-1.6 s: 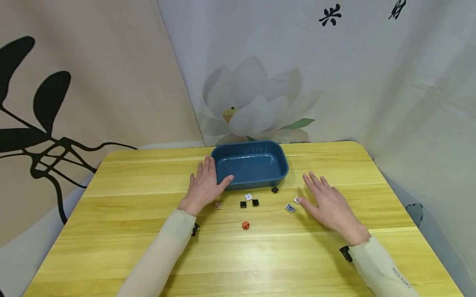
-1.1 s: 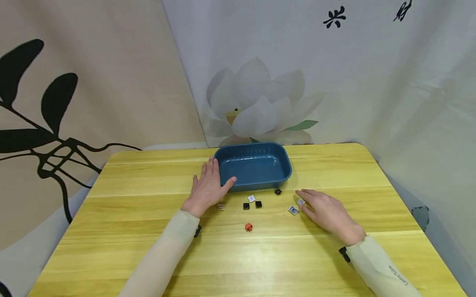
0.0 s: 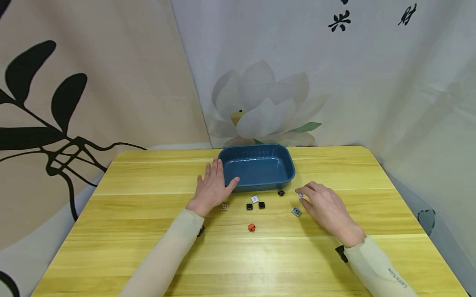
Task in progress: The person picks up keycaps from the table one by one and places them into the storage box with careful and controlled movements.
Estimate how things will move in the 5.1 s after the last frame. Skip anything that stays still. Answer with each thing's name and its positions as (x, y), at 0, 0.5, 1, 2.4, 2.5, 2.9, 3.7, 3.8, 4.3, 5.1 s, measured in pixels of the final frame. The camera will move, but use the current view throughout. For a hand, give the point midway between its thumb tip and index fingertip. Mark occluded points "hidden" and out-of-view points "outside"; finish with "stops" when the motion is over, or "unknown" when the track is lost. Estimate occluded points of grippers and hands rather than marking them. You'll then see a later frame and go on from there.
white keycap: (301, 196) (280, 176) (264, 167) (265, 175) stops
gray keycap: (297, 212) (297, 212) (297, 212) (297, 212) (297, 212) (297, 212) (295, 214) (295, 215) (295, 216) (276, 189)
right hand: (294, 196) (272, 178) (257, 169) (274, 182) (275, 185) (280, 208) (287, 215) (288, 215) (288, 217) (269, 192)

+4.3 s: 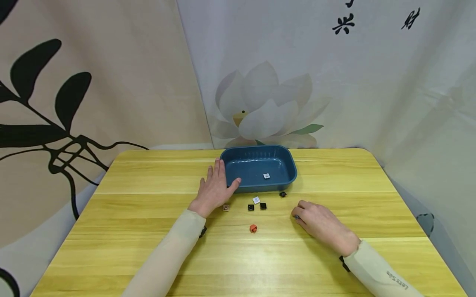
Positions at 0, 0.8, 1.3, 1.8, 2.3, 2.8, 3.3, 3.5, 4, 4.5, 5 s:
gray keycap: (297, 217) (278, 189) (266, 173) (259, 167) (254, 170) (257, 172) stops
right hand: (290, 218) (271, 192) (258, 175) (250, 169) (246, 170) (249, 169) (258, 166) (263, 169) (273, 182) (280, 195) (280, 205)

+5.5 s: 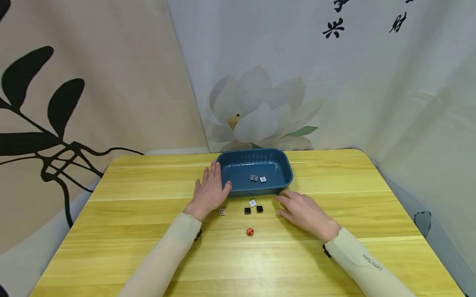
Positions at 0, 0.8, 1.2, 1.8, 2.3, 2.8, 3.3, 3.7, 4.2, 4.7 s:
black keycap: (279, 200) (280, 206) (281, 207) (282, 205) (280, 197) (280, 185) (274, 177) (269, 174) (262, 172) (260, 174)
right hand: (271, 204) (273, 206) (276, 209) (275, 206) (273, 200) (272, 188) (266, 180) (261, 176) (252, 175) (251, 177)

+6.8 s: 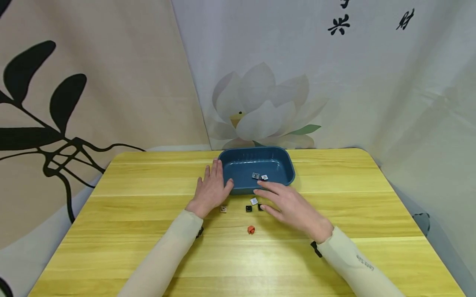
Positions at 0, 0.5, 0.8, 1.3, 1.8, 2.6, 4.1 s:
black keycap: (260, 207) (260, 207) (261, 209) (263, 212) (265, 215) (266, 214) (279, 173)
right hand: (254, 200) (252, 212) (253, 214) (255, 216) (259, 217) (260, 215) (271, 175)

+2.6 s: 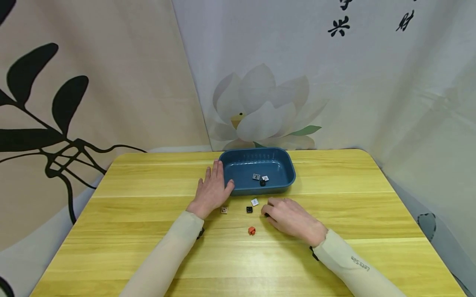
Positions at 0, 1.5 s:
black keycap: (267, 214) (280, 173)
right hand: (261, 216) (272, 176)

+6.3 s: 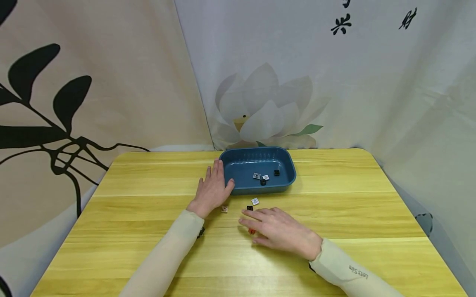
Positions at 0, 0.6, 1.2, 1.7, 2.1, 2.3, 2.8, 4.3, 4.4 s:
red-orange keycap: (252, 231) hidden hidden (258, 231) (260, 220) (262, 212) (270, 197) hidden hidden
right hand: (241, 232) (247, 236) (251, 234) (251, 232) (253, 220) (255, 215) (262, 199) (268, 175) (267, 175)

